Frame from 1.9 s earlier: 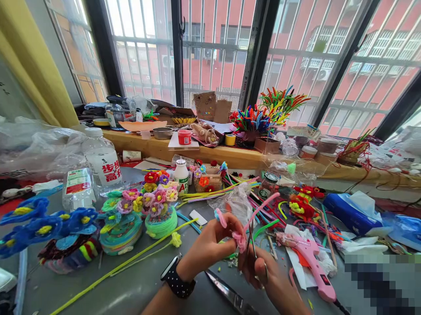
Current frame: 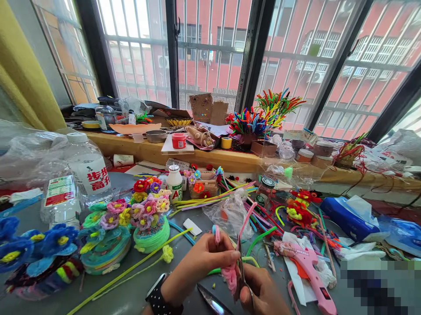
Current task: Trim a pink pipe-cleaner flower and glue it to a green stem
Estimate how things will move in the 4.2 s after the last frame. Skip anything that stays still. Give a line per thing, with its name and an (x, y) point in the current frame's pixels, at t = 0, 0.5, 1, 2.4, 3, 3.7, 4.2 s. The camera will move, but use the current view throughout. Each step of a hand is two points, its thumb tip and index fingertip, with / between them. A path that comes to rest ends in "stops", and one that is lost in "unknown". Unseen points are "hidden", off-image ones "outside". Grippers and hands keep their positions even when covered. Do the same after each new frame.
left hand: (244, 256)/(232, 260) (243, 258)/(230, 260) (243, 254)/(230, 256) (242, 260)/(231, 262) (241, 262)/(230, 262) stops
right hand: (242, 292)/(238, 299) (245, 290)/(237, 299) (242, 281)/(246, 294) (245, 290)/(232, 299) (243, 289)/(235, 301) stops

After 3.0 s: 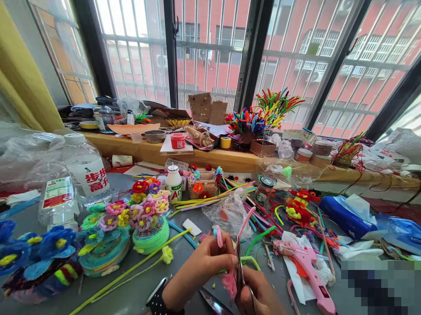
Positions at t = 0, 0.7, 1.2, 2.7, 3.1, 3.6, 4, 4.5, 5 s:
pink pipe-cleaner flower: (231, 280) (230, 280) (230, 281) (231, 281) (233, 278) (234, 294) (234, 286) (232, 292) (233, 286)
small metal scissors: (239, 271) (238, 272) (238, 269) (243, 267) (244, 266) (245, 268) (243, 269) (248, 269) (248, 261)
left hand: (240, 262)/(229, 262) (239, 264)/(228, 262) (239, 265)/(229, 264) (241, 262)/(231, 263) (245, 258)/(235, 259) (249, 264)/(236, 271) (246, 257)/(233, 263) (249, 266)/(237, 272) (245, 258)/(235, 263)
right hand: (242, 289)/(234, 301) (239, 289)/(239, 299) (240, 287)/(237, 300) (245, 280)/(237, 292) (241, 277)/(242, 292) (254, 285)/(242, 296) (242, 282)/(244, 296) (256, 284)/(237, 294) (251, 274)/(246, 289)

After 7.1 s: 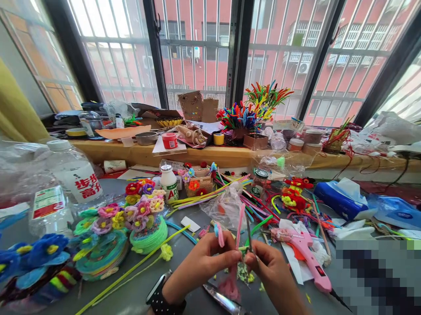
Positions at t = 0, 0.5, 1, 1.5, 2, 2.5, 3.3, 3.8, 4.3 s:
pink pipe-cleaner flower: (231, 282) (230, 289) (227, 281) (228, 292) (230, 287) (230, 293) (233, 296) (232, 294) (229, 300)
left hand: (243, 254)/(232, 258) (247, 264)/(239, 271) (243, 254)/(234, 260) (247, 267)/(239, 274) (246, 262)/(238, 266) (248, 269)/(239, 276) (250, 269)/(240, 274) (249, 271)/(242, 279) (248, 276)/(237, 282)
right hand: (246, 253)/(255, 269) (250, 265)/(239, 273) (250, 255)/(249, 270) (255, 264)/(246, 275) (257, 254)/(249, 269) (264, 259)/(246, 272) (252, 255)/(255, 268) (250, 255)/(255, 267) (248, 259)/(254, 271)

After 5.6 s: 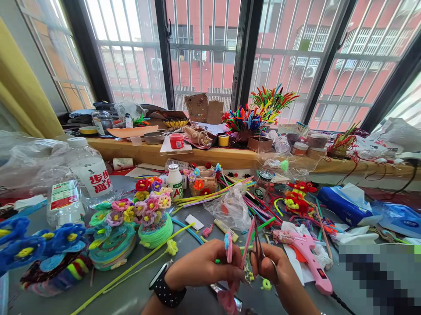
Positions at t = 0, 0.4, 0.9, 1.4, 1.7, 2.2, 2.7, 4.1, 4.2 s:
pink pipe-cleaner flower: (230, 295) (229, 295) (226, 300) (224, 298) (218, 296) (220, 292) (221, 294) (228, 277) (229, 278)
small metal scissors: (258, 248) (256, 248) (255, 248) (254, 246) (249, 248) (252, 243) (252, 247) (252, 239) (249, 241)
left hand: (248, 278)/(242, 283) (250, 278)/(241, 284) (246, 284)/(235, 287) (244, 282)/(232, 282) (236, 285)/(226, 286) (237, 278)/(231, 280) (238, 277)/(231, 281) (240, 253)/(235, 260) (240, 254)/(236, 262)
right hand: (267, 262)/(259, 275) (255, 261)/(259, 275) (260, 259)/(253, 275) (260, 254)/(256, 275) (259, 257)/(250, 281) (253, 253)/(250, 271) (260, 255)/(251, 277) (261, 257)/(244, 268) (256, 262)/(239, 272)

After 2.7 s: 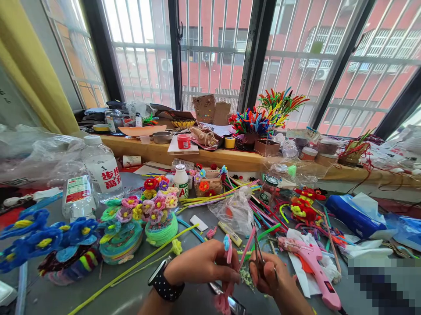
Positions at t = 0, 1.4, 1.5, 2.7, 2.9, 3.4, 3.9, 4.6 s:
pink pipe-cleaner flower: (225, 297) (233, 282) (233, 282) (237, 282) (237, 287) (237, 273) (232, 273) (230, 280)
small metal scissors: (258, 253) (257, 245) (254, 246) (251, 256) (250, 260) (253, 255) (252, 257) (249, 260)
left hand: (243, 282)/(235, 285) (246, 259)/(240, 264) (246, 259)/(241, 266) (249, 260)/(246, 267) (251, 266)/(246, 274) (247, 254)/(244, 260) (244, 249)/(248, 253) (245, 250)/(245, 260)
right hand: (267, 262)/(255, 283) (267, 264)/(248, 274) (262, 269)/(243, 277) (255, 271)/(242, 282) (253, 278)/(242, 287) (247, 266)/(255, 281) (252, 272)/(246, 281) (248, 277)/(249, 289)

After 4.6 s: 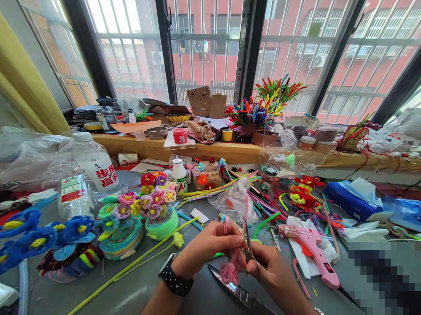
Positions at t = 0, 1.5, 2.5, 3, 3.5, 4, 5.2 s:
pink pipe-cleaner flower: (232, 268) (231, 277) (232, 279) (232, 274) (231, 273) (231, 282) (229, 280)
small metal scissors: (249, 248) (252, 247) (254, 244) (257, 238) (252, 245) stops
left hand: (246, 238)/(246, 248) (249, 245)/(246, 255) (251, 251)/(244, 257) (248, 240)/(245, 250) (249, 243)/(243, 248) (252, 252)/(245, 259) (251, 250)/(244, 258)
right hand: (249, 264)/(250, 275) (254, 265)/(246, 268) (253, 261)/(253, 268) (260, 256)/(248, 262) (247, 256)/(258, 267) (254, 261)/(250, 268) (258, 263)/(250, 264)

